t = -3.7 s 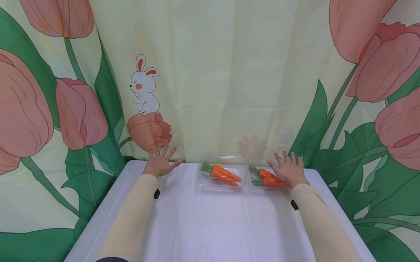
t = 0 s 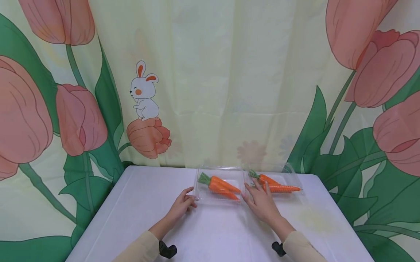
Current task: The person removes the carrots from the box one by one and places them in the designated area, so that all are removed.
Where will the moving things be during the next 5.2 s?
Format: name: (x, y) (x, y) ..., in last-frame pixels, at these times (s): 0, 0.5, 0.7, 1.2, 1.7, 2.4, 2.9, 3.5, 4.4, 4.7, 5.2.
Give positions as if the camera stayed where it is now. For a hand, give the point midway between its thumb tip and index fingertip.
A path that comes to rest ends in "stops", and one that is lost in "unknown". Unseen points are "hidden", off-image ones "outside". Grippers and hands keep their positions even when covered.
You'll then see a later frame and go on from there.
clear plastic clamshell box: (220, 186) (220, 193) (220, 195) (220, 200) (220, 201) (221, 203) stops
orange carrot with green top: (222, 191) (221, 198) (222, 200) (222, 206) (222, 208) stops
orange carrot with green top: (224, 184) (225, 191) (225, 192) (225, 197) (226, 199) stops
left hand: (196, 194) (194, 201) (193, 204) (192, 208) (195, 212) (194, 212) (195, 214) (196, 216) (197, 218) (196, 215) (190, 205)
right hand: (246, 191) (249, 198) (250, 201) (252, 206) (253, 209) (255, 214) (252, 216) (256, 216) stops

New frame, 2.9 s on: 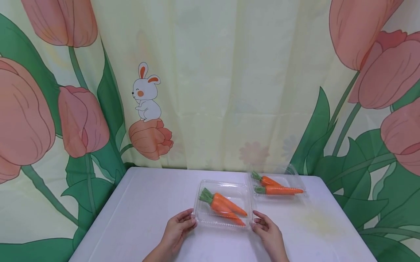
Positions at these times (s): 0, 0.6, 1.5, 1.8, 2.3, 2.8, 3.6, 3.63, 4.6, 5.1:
clear plastic clamshell box: (223, 206) (224, 207) (225, 207) (224, 207) (224, 207) (224, 210) (224, 214) (225, 214) (226, 218) (226, 219)
orange carrot with green top: (225, 213) (225, 213) (226, 212) (225, 212) (225, 213) (225, 214) (226, 218) (226, 219) (228, 222) (228, 225)
orange carrot with green top: (228, 204) (229, 204) (229, 204) (229, 204) (229, 204) (228, 206) (230, 210) (230, 210) (230, 213) (231, 216)
left hand: (197, 217) (198, 218) (199, 220) (198, 217) (192, 207) (196, 204) (198, 205) (198, 205) (198, 210) (197, 213)
right hand: (255, 219) (259, 219) (260, 217) (259, 217) (259, 217) (259, 219) (261, 221) (261, 221) (263, 213) (267, 208)

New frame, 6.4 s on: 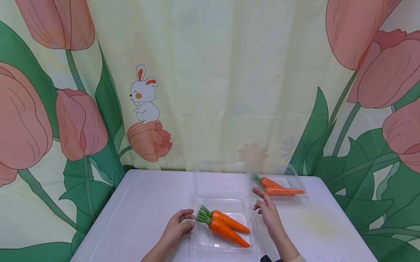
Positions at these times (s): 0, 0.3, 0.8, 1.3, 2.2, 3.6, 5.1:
right hand: (258, 195) (257, 198) (252, 203) (252, 204) (245, 207) (222, 231) (224, 224)

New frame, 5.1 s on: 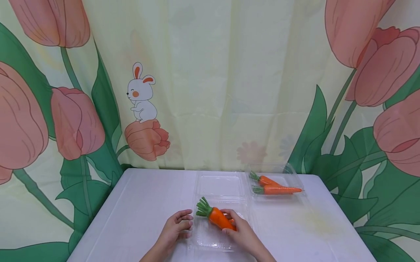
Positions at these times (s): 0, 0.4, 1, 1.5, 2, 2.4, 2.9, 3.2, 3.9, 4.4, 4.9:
orange carrot with green top: (224, 223) (228, 213) (237, 210) (246, 209) (256, 212) (265, 217) (266, 228) (267, 233) (273, 228) stops
right hand: (222, 223) (228, 214) (238, 207) (247, 205) (258, 207) (267, 211) (267, 222) (269, 228) (275, 225) (275, 225) (276, 221)

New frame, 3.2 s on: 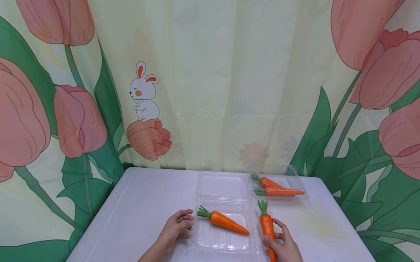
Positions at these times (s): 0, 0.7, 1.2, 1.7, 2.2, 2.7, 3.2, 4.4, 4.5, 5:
right hand: (271, 230) (277, 228) (277, 228) (278, 224) (279, 219) (270, 210) (250, 206) (222, 224) stops

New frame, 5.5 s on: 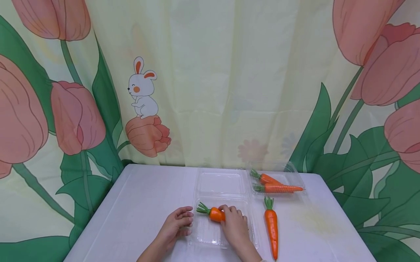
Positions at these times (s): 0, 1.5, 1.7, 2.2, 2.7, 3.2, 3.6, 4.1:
orange carrot with green top: (225, 218) (224, 215) (224, 214) (226, 208) (228, 204) (231, 205) (236, 207) (246, 209)
right hand: (222, 218) (223, 217) (223, 215) (226, 209) (228, 204) (232, 203) (238, 204) (249, 205)

